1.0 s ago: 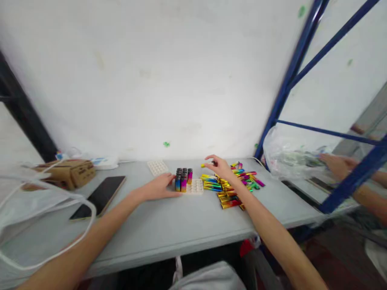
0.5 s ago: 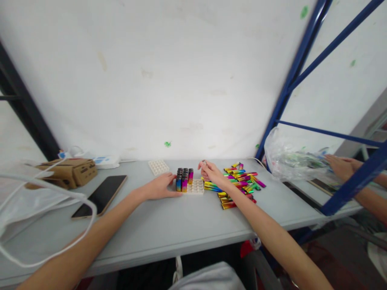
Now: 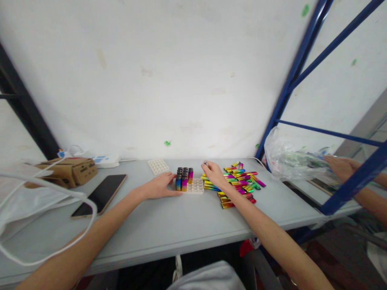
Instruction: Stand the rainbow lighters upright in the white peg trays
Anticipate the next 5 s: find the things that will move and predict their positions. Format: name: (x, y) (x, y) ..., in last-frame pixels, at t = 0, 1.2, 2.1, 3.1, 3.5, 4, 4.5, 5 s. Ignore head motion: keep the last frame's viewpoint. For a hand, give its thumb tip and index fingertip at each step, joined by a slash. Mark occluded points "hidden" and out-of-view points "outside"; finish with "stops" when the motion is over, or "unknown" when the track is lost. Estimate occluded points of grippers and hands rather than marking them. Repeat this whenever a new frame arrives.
silver-gold lighter: (205, 165) (190, 178) (191, 179) (191, 179) (191, 179) (191, 179) hidden hidden
green-gold lighter: hidden hidden (218, 174) (213, 167) (209, 167) (205, 167) (192, 180) (190, 181)
right hand: (202, 164)/(206, 171) (190, 181)/(195, 182) (220, 174)/(217, 175) (209, 159)/(211, 168) (201, 164)/(210, 173) (199, 165)/(204, 173) (192, 178)/(199, 183) (189, 184)/(199, 186)

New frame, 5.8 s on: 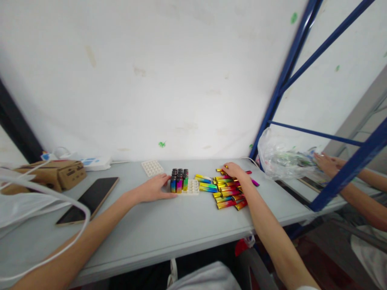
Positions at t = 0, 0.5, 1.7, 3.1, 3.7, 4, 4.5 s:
magenta-gold lighter: hidden (228, 168) (206, 167) (185, 185) (183, 188) stops
silver-gold lighter: hidden (217, 167) (217, 167) (217, 167) (216, 166) (214, 164) (205, 165)
right hand: (223, 168)/(223, 169) (226, 169)/(228, 166) (200, 166)/(206, 173) (184, 191)/(191, 193) (216, 168)/(217, 172) (215, 166)/(215, 162) (202, 161)/(199, 164)

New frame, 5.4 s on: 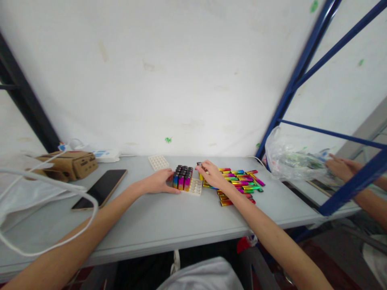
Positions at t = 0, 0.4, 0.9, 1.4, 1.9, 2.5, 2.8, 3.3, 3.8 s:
green-gold lighter: hidden hidden hidden hidden (213, 175) (210, 165) (213, 164) (214, 163) (206, 164)
right hand: (197, 167)/(201, 173) (195, 174)/(198, 177) (193, 177)/(199, 179) (194, 179)/(199, 179) (209, 178)/(211, 177) (211, 169)/(210, 169) (210, 160)/(214, 165) (206, 160)/(213, 170) (201, 163)/(204, 170)

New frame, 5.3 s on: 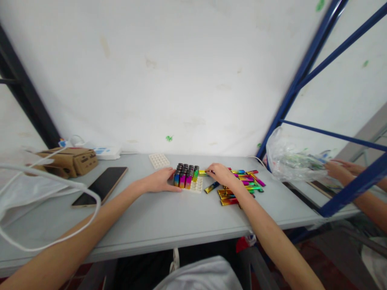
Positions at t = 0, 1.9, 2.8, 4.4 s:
blue-gold lighter: (207, 173) (212, 165) (196, 177) (195, 177)
blue-gold lighter: (212, 187) (212, 187) (212, 187) (212, 166)
right hand: (206, 173)/(205, 174) (210, 157)/(212, 169) (196, 175)/(200, 177) (209, 159)/(207, 163)

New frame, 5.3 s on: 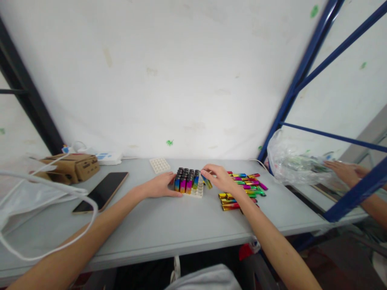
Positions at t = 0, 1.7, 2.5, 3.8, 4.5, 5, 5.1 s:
blue-gold lighter: (206, 180) (195, 184) (195, 184) hidden hidden hidden hidden
silver-gold lighter: hidden (214, 163) (213, 164) (196, 187) stops
red-gold lighter: hidden hidden hidden hidden (223, 172) (219, 161) (217, 164)
right hand: (201, 172)/(203, 178) (215, 160)/(213, 162) (207, 163)/(211, 172) (193, 187)/(197, 190) (222, 173)/(220, 171) (218, 162)/(215, 163) (214, 162)/(214, 162)

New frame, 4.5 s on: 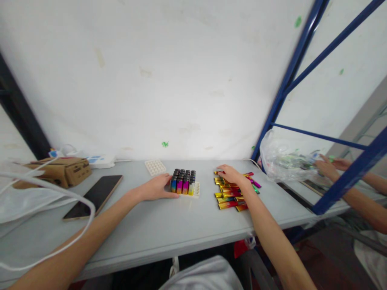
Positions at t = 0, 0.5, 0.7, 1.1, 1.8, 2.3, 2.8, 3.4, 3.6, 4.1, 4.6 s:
red-gold lighter: (218, 172) (215, 162) (212, 165) (208, 166) (202, 173) (199, 177) stops
blue-gold lighter: hidden hidden hidden hidden hidden hidden hidden hidden hidden (229, 170) (219, 161)
right hand: (218, 173)/(215, 171) (213, 163)/(211, 163) (210, 162)/(210, 163) (205, 161)/(204, 170) (200, 168)/(200, 175) (197, 177)/(199, 180) (195, 183)/(195, 183) (227, 174)/(224, 172) (229, 174)/(231, 168) (226, 174)/(227, 172) (222, 157)/(222, 157)

